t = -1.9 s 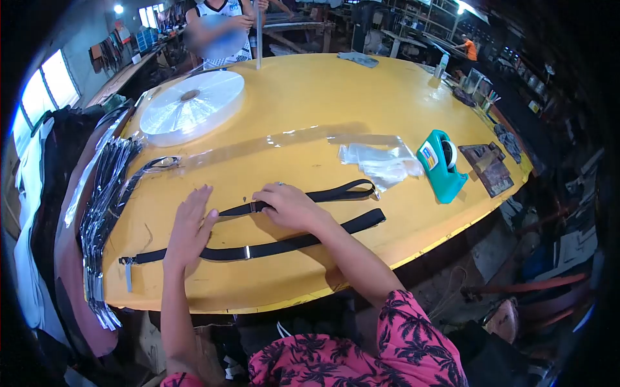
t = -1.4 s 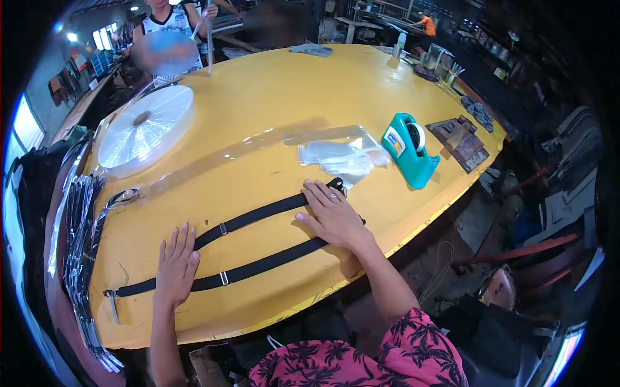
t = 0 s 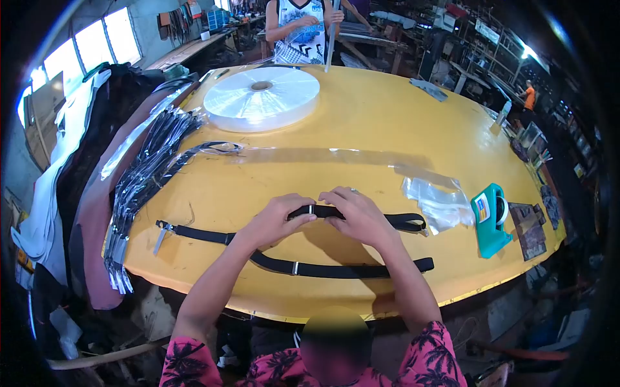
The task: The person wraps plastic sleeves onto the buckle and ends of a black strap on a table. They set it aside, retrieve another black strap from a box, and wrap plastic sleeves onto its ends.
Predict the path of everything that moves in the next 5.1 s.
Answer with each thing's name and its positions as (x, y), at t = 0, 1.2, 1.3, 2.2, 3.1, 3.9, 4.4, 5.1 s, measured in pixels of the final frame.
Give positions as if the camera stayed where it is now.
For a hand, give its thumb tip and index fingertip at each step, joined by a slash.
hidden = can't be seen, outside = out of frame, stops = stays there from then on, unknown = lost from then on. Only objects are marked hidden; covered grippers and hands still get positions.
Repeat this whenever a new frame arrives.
black Y-shaped suspender strap: (312, 210) (305, 212) (305, 213) (295, 218) (294, 220) (293, 218) (290, 221) (285, 236)
left hand: (314, 221)/(314, 207) (306, 222)/(304, 206) (305, 225)/(303, 207) (294, 229)/(293, 215) (267, 221)/(262, 220) (292, 221)/(282, 228) (253, 229)/(250, 223) (220, 258)/(218, 239)
right hand: (329, 220)/(322, 200) (324, 207)/(318, 199) (326, 210)/(319, 205) (299, 225)/(300, 217) (304, 223)/(310, 227) (300, 223)/(304, 223) (352, 217)/(357, 209) (402, 207)/(406, 210)

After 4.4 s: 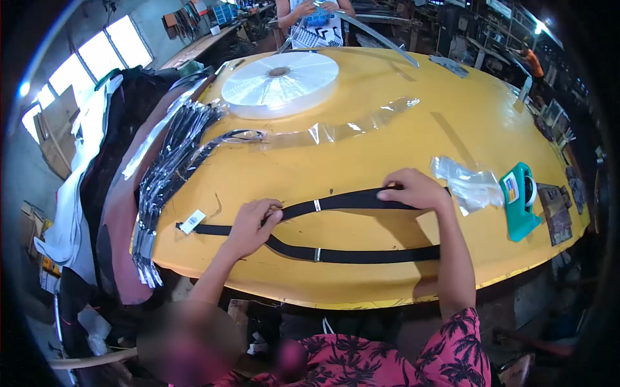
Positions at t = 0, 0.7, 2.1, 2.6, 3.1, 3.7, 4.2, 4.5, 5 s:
black Y-shaped suspender strap: (318, 205) (313, 220) (307, 213) (307, 211) (310, 208) (315, 205) stops
left hand: (280, 215)/(277, 209) (248, 246)/(246, 228) (238, 244)/(233, 227) outside outside outside outside outside outside
right hand: (381, 198)/(385, 190) (431, 188)/(435, 190) (433, 227)/(433, 214) (430, 225)/(432, 213) (434, 225)/(433, 213) stops

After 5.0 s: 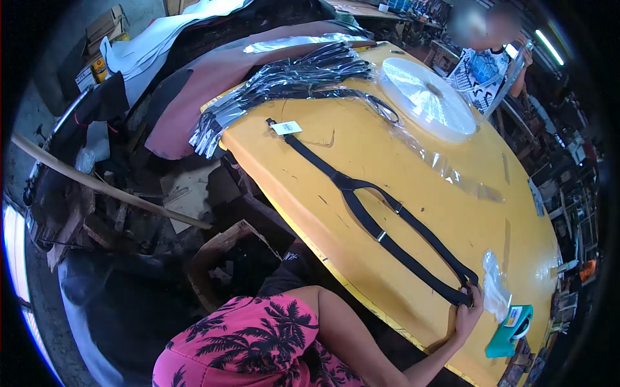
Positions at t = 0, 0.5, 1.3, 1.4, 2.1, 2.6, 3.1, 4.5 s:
left hand: outside outside (466, 148)/(424, 59) (533, 92)/outside (357, 185)/(362, 170) (361, 194)/(368, 179) (359, 190)/(365, 175) (361, 186)/(363, 171)
right hand: (464, 292)/(468, 286) (464, 292)/(468, 285) (463, 292)/(469, 284) (463, 293)/(469, 285) (462, 298)/(479, 286) (462, 298)/(473, 284) (460, 307)/(477, 285) (434, 170)/(440, 167)

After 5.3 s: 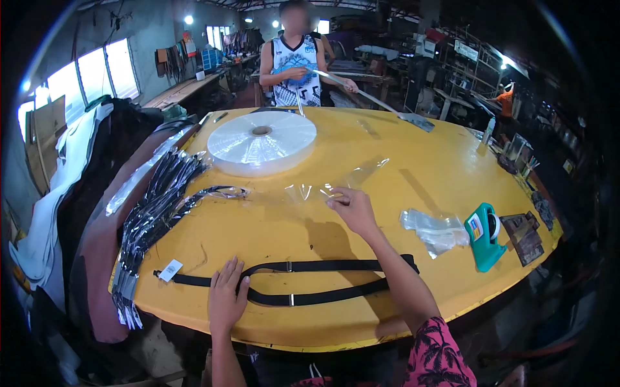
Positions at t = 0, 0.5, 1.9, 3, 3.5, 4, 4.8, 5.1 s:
long clear plastic sleeve: (325, 192) (340, 202) (306, 243) (349, 347) (337, 344) (331, 341) (341, 340) (339, 340)
left hand: (245, 280)/(240, 265) (272, 241)/(255, 221) (191, 273)/(202, 276) (359, 339)/(359, 341) (331, 336)/(330, 335) (324, 331)/(323, 332) (331, 326)/(332, 336) (334, 327)/(336, 331)
right hand: (331, 202)/(333, 193) (347, 211)/(343, 201) (428, 189)/(432, 175) (394, 344)/(398, 315) (345, 334)/(341, 313) (336, 332)/(330, 312) (346, 327)/(342, 308) (344, 330)/(340, 310)

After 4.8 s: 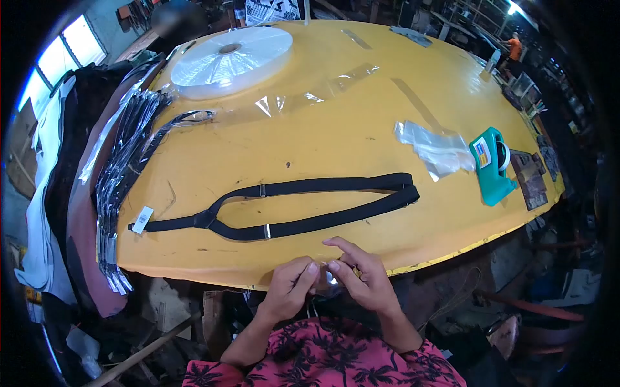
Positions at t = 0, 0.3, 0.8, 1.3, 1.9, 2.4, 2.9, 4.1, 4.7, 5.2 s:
black Y-shaped suspender strap: (263, 191) (263, 191) (263, 191) (263, 191) (263, 191) (263, 191) (263, 191) (293, 188) (290, 193) (287, 192)
long clear plastic sleeve: (326, 283) (325, 282) (327, 284) (322, 283) (329, 284) (346, 274) (426, 234) (436, 201) (434, 231) (438, 231)
left hand: (313, 265)/(317, 276) (318, 266)/(322, 269) (321, 267)/(323, 271) (311, 262)/(313, 268) (323, 268)/(322, 268) (332, 259)/(327, 261) (379, 200)/(373, 197) (418, 167)/(419, 154) (411, 182)/(418, 162) (407, 190)/(415, 166)
right hand: (332, 267)/(325, 242) (329, 270)/(323, 244) (328, 273)/(321, 252) (325, 270)/(318, 241) (333, 270)/(328, 248) (356, 264)/(356, 235) (426, 211)/(433, 187) (443, 190)/(446, 174) (431, 212)/(436, 184) (438, 218)/(442, 188)

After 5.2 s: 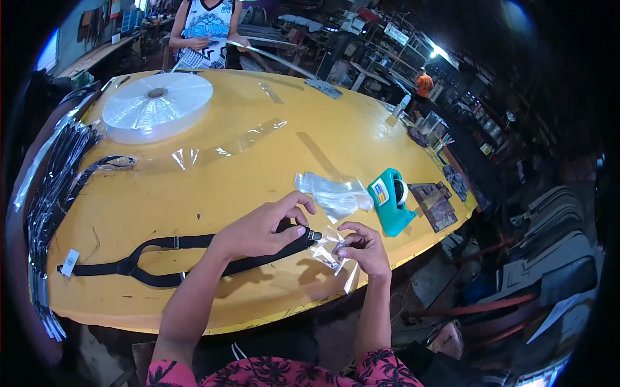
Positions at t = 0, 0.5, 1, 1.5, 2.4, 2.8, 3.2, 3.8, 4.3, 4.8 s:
black Y-shaped suspender strap: (199, 241) (199, 241) (200, 240) (200, 243) (208, 273) (192, 270) (205, 260) (209, 264) (198, 259) (186, 259)
long clear plastic sleeve: (339, 265) (330, 263) (329, 265) (333, 270) (304, 274) (290, 289) (282, 290) (281, 299) (284, 294) (273, 293)
left hand: (302, 233)/(308, 213) (302, 242)/(311, 218) (312, 247)/(317, 217) (305, 249)/(300, 250) (270, 255)/(264, 253) (226, 259)/(221, 260) (232, 271)/(225, 268) (235, 279)/(230, 274) (201, 265)/(196, 265) (188, 265)/(183, 266)
right hand: (338, 254)/(338, 228) (330, 254)/(327, 230) (320, 251)/(315, 235) (329, 257)/(324, 237) (291, 263)/(282, 233) (254, 267)/(243, 237) (252, 268)/(243, 237) (266, 283)/(254, 252) (262, 277)/(249, 246) (248, 279)/(234, 246)

